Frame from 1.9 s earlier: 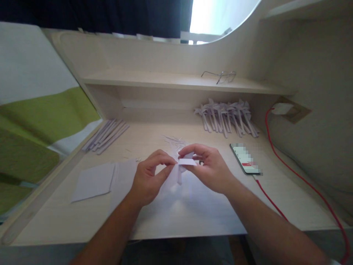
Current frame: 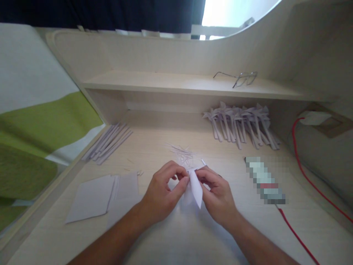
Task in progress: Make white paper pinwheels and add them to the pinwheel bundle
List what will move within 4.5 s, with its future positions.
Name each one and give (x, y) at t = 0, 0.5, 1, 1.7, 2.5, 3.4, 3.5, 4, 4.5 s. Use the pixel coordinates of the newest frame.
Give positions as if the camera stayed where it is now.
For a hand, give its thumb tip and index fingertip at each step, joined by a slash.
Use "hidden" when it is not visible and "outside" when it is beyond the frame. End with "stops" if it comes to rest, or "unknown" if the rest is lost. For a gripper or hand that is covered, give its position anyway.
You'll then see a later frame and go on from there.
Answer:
white paper pinwheel head: (193, 184) (199, 183) (205, 188) (207, 183) (212, 180) (217, 161) (216, 150) (205, 141) (200, 142)
rolled white paper stick: hidden hidden hidden hidden hidden (127, 122) (144, 120) (178, 134) (178, 140)
left hand: (187, 178)/(188, 181) (192, 178)/(193, 180) (197, 185)/(199, 183) (171, 177)/(171, 174) (121, 139)/(116, 135) (138, 119)/(134, 122) (151, 118)/(148, 120) (186, 135)/(191, 126) (190, 139)/(197, 134)
right hand: (192, 179)/(188, 180) (195, 180)/(193, 178) (199, 187)/(195, 183) (203, 186)/(201, 185) (206, 185)/(206, 180) (212, 160)/(211, 162) (212, 147)/(210, 151) (205, 133)/(198, 136) (203, 135)/(196, 138)

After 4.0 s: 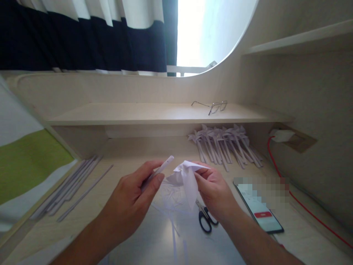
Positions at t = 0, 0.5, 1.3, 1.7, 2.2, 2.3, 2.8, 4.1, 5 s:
white paper pinwheel head: (187, 177) (182, 178) (183, 181) (171, 170) (156, 159) (157, 159) (177, 158) (221, 135) hidden
rolled white paper stick: (154, 175) (154, 184) (164, 189) (169, 200) (171, 191) (172, 192) (191, 194) (231, 154) hidden
left hand: (164, 177)/(170, 163) (169, 181)/(177, 172) (171, 186)/(177, 181) (168, 180)/(172, 181) (162, 169)/(164, 171) (163, 170)/(165, 171) (175, 182)/(178, 183) (128, 205)/(130, 200) outside
right hand: (184, 171)/(179, 172) (182, 174)/(176, 175) (183, 177)/(182, 179) (184, 177)/(182, 177) (174, 214)/(186, 227) (178, 215)/(188, 230) (198, 216)/(207, 234) (234, 158)/(238, 159) outside/(193, 260)

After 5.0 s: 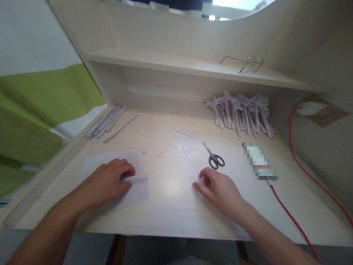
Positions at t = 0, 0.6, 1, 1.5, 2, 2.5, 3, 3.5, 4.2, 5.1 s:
square white paper sheet: (133, 188) (157, 174) (184, 185) (183, 191) (179, 182) (167, 177) (198, 208) (195, 200) (192, 195) (191, 196)
left hand: (128, 182)/(133, 177) (153, 171)/(156, 167) (168, 190)/(173, 193) (174, 200)/(177, 202) (172, 192)/(174, 195) (149, 191)/(153, 191) (185, 215)/(191, 217) (189, 208)/(187, 211) (187, 203)/(186, 204) (184, 202)/(186, 204)
right hand: (198, 181)/(201, 180) (185, 162)/(187, 155) (195, 196)/(191, 197) (191, 201)/(189, 204) (189, 184)/(188, 182) (184, 158)/(182, 160) (217, 233)/(207, 220) (201, 195)/(199, 196) (198, 191)/(197, 192) (199, 192)/(197, 192)

